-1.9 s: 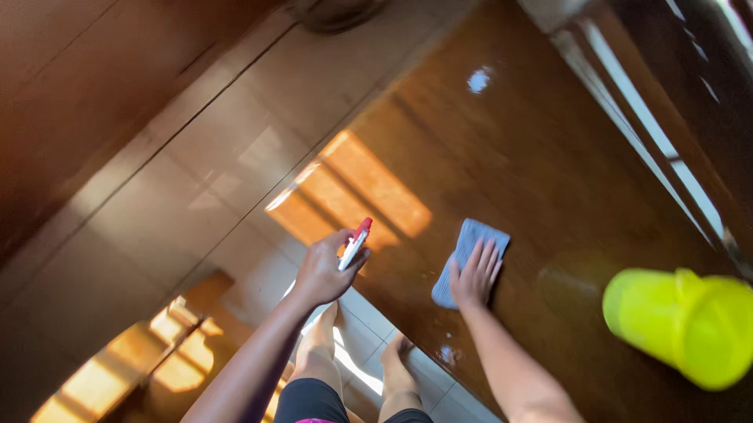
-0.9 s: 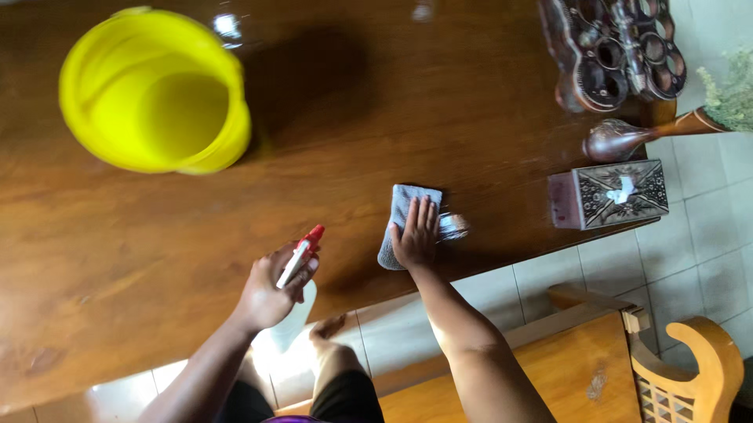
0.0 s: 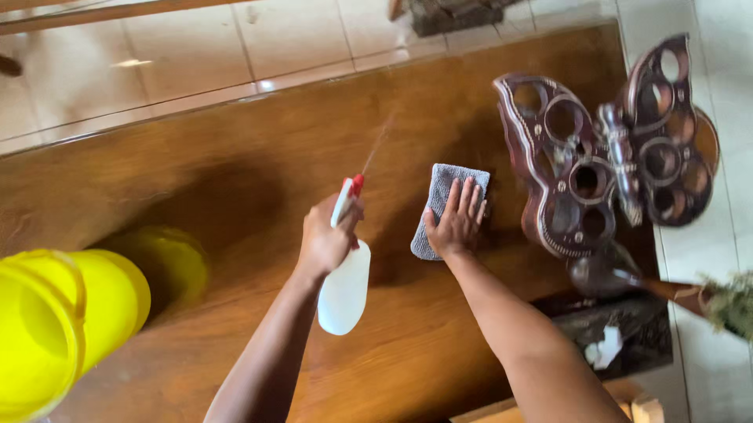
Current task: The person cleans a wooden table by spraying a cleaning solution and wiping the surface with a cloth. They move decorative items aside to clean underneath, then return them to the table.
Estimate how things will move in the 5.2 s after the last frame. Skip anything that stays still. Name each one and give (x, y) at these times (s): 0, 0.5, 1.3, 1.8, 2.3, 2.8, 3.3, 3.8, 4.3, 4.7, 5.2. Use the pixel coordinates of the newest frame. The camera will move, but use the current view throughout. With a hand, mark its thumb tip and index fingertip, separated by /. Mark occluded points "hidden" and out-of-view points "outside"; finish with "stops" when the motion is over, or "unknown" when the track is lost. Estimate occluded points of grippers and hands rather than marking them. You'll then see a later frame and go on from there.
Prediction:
white spray bottle with red nozzle: (345, 273) (417, 321) (435, 318) stops
grey-blue cleaning cloth: (449, 209) (439, 239) (466, 286) stops
yellow plastic bucket: (61, 327) (61, 327) (61, 327) (61, 327) (61, 327) (61, 327) (55, 316) outside (21, 422) stops
butterfly-shaped wooden cup holder: (609, 153) (609, 153) (594, 150) (528, 130) (323, 194) (295, 215) (320, 196) (329, 190) (325, 193) (266, 245) (178, 276)
left hand: (358, 199)/(362, 207) (436, 333)/(410, 301) (540, 179)/(516, 187) (468, 129)/(447, 125) (251, 216)/(255, 214) (150, 306)/(159, 306) (90, 358)/(78, 357) outside (202, 332)/(160, 319) (202, 331)/(171, 330) (148, 363)/(82, 379)
right hand: (428, 209)/(459, 180) (415, 251)/(433, 213) (562, 207)/(588, 211) (475, 202)/(475, 199) (317, 265)/(328, 277) (304, 282)/(312, 269) (353, 218)/(394, 175) (373, 207)/(410, 186) (373, 203)/(406, 194) (321, 255)/(342, 236) (272, 308)/(308, 258)

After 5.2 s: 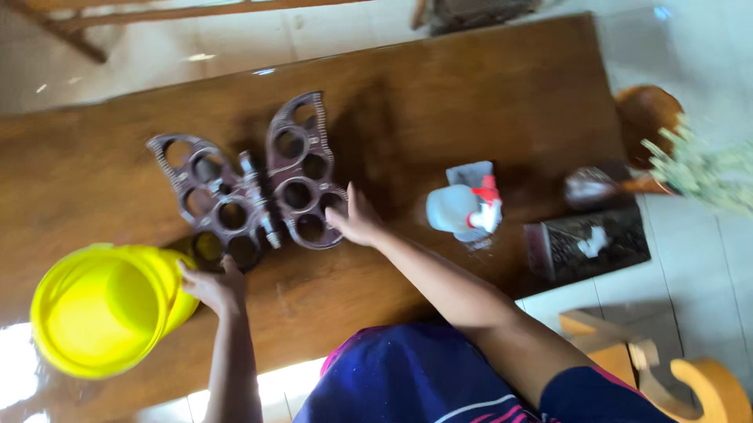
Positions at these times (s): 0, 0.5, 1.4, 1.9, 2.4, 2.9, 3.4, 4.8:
white spray bottle with red nozzle: (461, 208) (461, 208) (433, 259) (439, 249) (505, 200) (521, 169) (523, 139) (543, 122)
grey-blue cleaning cloth: (472, 188) (472, 188) (472, 188) (472, 188) (555, 151) (548, 89) (532, 27) (585, 25)
butterfly-shaped wooden cup holder: (253, 192) (260, 208) stops
wooden vase with dried plant: (641, 182) (641, 182) (343, 117) (339, 164) stops
left hand: (230, 253)/(184, 257) (459, 236)/(444, 184) (441, 254)/(418, 233) (445, 245)/(434, 222) (523, 154)/(506, 155) (520, 114)/(511, 126) (525, 88)/(512, 100) (552, 67)/(541, 85)
right hand: (327, 213)/(351, 183) (550, 221)/(564, 224) (346, 136)/(346, 134) (433, 186)/(433, 161) (533, 157)/(543, 127) (506, 107)/(527, 75) (508, 28)/(511, 6) (556, 32)/(574, 7)

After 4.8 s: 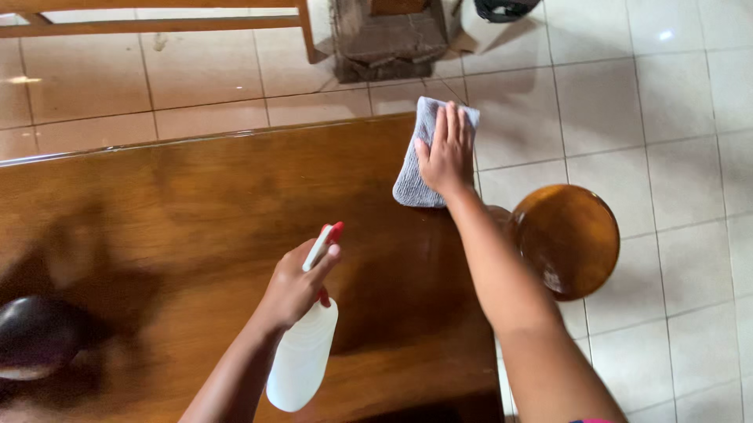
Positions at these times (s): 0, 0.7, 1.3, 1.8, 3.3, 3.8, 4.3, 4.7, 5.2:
white spray bottle with red nozzle: (305, 341) (343, 311) (295, 352) (306, 401) (291, 354) (294, 403) (297, 412) (228, 403) (227, 405)
grey-blue cleaning cloth: (433, 153) (441, 171) (439, 224) (435, 281) (440, 153) (476, 381) (448, 240) (310, 154) (232, 166)
left hand: (337, 244)/(337, 255) (387, 218)/(383, 227) (263, 290)/(270, 261) (304, 398)/(307, 364) (323, 305)/(321, 283) (381, 373)/(382, 356) (348, 355)/(337, 337) (207, 327)/(211, 298) (198, 339)/(203, 311)
right hand: (417, 139)/(444, 107) (444, 145)/(475, 132) (427, 199)/(452, 169) (420, 241)/(442, 206) (423, 139)/(452, 108) (463, 365)/(496, 338) (443, 220)/(481, 198) (291, 139)/(301, 97) (219, 159)/(218, 118)

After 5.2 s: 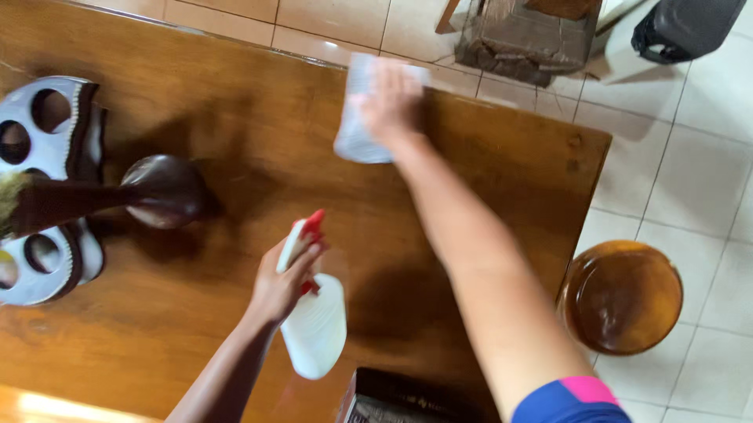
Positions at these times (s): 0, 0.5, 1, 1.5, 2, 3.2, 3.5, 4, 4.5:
white spray bottle with red nozzle: (313, 313) (376, 350) (477, 321) (458, 320) (458, 320) (458, 320) (467, 299) outside outside
grey-blue cleaning cloth: (376, 108) (511, 374) (503, 338) (507, 339) (507, 339) (507, 339) (507, 339) (498, 355) (488, 391)
carved wooden tissue box: (412, 402) (412, 402) (412, 402) (411, 416) (261, 379) (153, 334) stops
left hand: (314, 248)/(317, 226) (452, 328)/(438, 314) (495, 353)/(500, 310) (352, 408)/(348, 372) (209, 375)/(200, 349) (452, 360)/(440, 313) (481, 300)/(481, 267) outside/(453, 401) (484, 420)/(482, 402)
right hand: (359, 96)/(377, 58) (482, 361)/(509, 334) (475, 315)/(508, 292) outside/(470, 411) (327, 368)/(334, 350) outside/(517, 413) (521, 386)/(529, 359) (470, 338)/(507, 316) (488, 367)/(532, 371)

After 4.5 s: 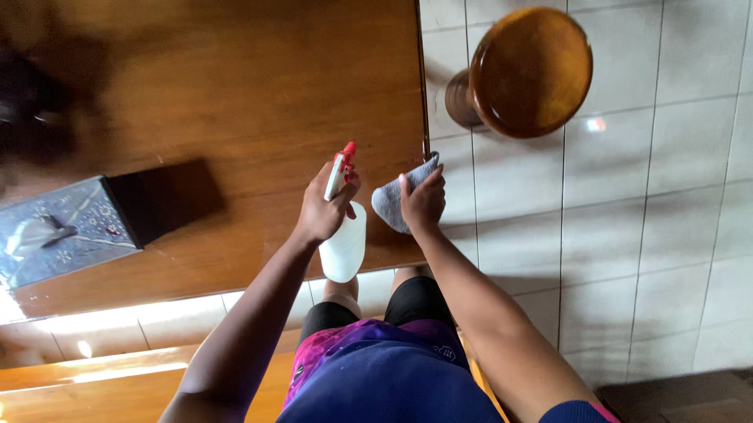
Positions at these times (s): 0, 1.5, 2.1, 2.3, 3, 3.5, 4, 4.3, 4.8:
white spray bottle with red nozzle: (342, 229) (362, 224) (316, 265) (304, 270) (226, 281) (208, 286) (258, 284) (254, 303) (210, 379)
grey-blue cleaning cloth: (402, 194) (394, 64) (410, 240) (410, 240) (323, 216) (377, 243) (406, 232) (375, 245) (253, 252)
left hand: (355, 181)/(354, 171) (363, 156)/(362, 159) (345, 250)/(336, 246) (321, 273)/(308, 271) (242, 285)/(244, 270) (243, 283)/(251, 267) (296, 274)/(293, 260) (282, 284)/(279, 271) (207, 339)/(207, 325)
right hand: (402, 178)/(443, 166) (392, 40)/(424, 11) (411, 224)/(443, 204) (410, 223)/(441, 203) (305, 210)/(323, 185) (380, 218)/(417, 234) (387, 220)/(424, 205) (343, 259)/(363, 220) (240, 273)/(235, 235)

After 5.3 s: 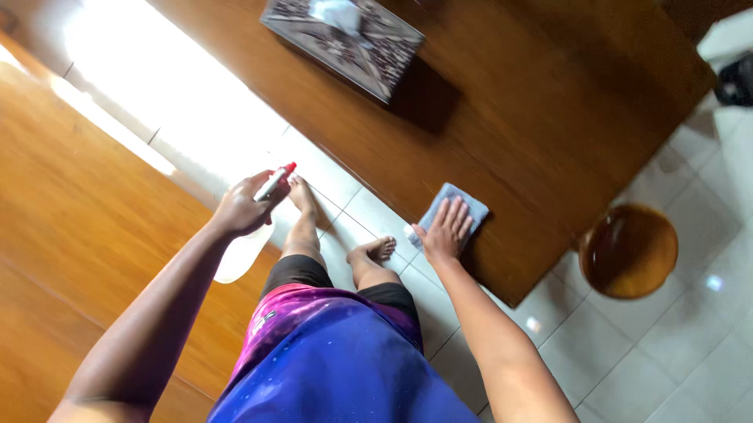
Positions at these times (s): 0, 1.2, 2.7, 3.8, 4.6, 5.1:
white spray bottle with red nozzle: (248, 235) (87, 117) outside outside outside outside
grey-blue cleaning cloth: (449, 219) outside outside outside outside outside
left hand: (290, 186)/(287, 182) (70, 80)/(64, 73) outside outside outside outside
right hand: (413, 225)/(450, 199) (148, 12)/outside outside outside outside outside

